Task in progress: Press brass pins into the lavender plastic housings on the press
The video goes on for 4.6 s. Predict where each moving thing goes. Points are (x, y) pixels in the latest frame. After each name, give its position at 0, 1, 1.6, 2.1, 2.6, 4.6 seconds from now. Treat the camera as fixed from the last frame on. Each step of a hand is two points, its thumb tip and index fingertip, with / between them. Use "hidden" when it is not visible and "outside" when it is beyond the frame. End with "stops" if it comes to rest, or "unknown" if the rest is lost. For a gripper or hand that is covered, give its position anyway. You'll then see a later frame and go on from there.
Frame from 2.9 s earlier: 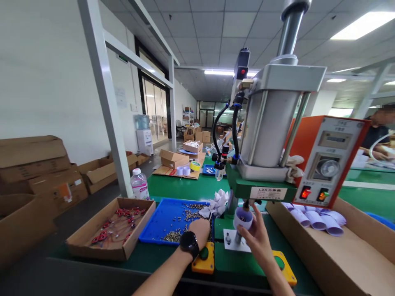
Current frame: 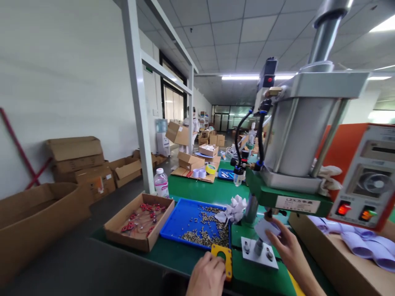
lavender plastic housing: (267, 230) (266, 240) (264, 239) stops
left hand: (223, 275)/(227, 276) (230, 278)/(228, 275) (225, 275)/(229, 275) (222, 275)/(227, 274) (226, 251)/(231, 253) (220, 267)/(228, 256)
right hand: (268, 231)/(267, 218) (259, 248)/(262, 227) (257, 246)/(261, 236) (283, 271)/(285, 256) (303, 274)/(301, 260) (304, 290)/(301, 274)

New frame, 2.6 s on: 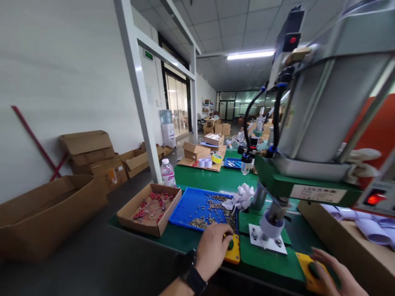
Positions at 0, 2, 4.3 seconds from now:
left hand: (231, 236)/(236, 238) (225, 250)/(233, 240) (234, 205)/(235, 209)
right hand: (309, 257)/(306, 244) (309, 271)/(306, 257) (387, 232)/(370, 221)

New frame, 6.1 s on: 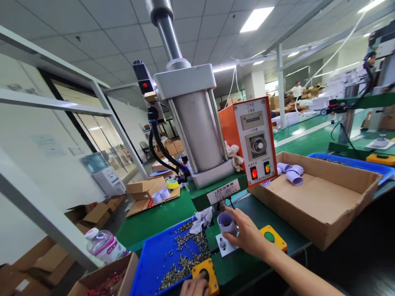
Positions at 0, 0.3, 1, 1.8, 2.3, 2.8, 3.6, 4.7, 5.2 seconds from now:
right hand: (228, 234)/(221, 211) (234, 237)/(230, 213) (237, 234)/(235, 207) (225, 235)/(223, 205) (250, 231)/(245, 222) (274, 247)/(267, 239) (228, 232)/(229, 203) outside unknown

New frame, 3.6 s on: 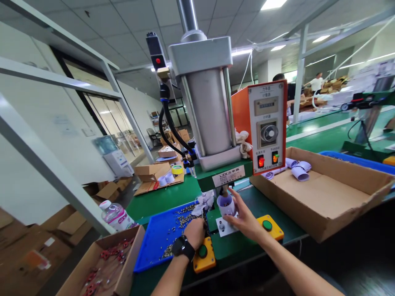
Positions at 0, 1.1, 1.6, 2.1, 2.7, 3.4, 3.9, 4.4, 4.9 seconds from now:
lavender plastic housing: hidden hidden hidden hidden (241, 206) (230, 212) (231, 214) (232, 215) (229, 213)
right hand: (227, 215)/(230, 190) (254, 289)/(242, 280) unknown

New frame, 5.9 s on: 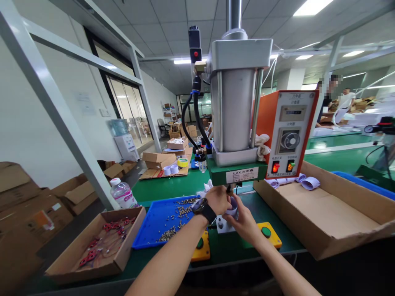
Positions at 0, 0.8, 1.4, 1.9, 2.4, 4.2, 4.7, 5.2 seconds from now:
left hand: (230, 206)/(230, 206) (211, 231)/(216, 221) (197, 232)/(196, 229) (206, 220)/(202, 221) (200, 215)/(202, 220) (198, 212)/(202, 215) unknown
right hand: (225, 213)/(228, 193) (263, 242)/(259, 229) unknown

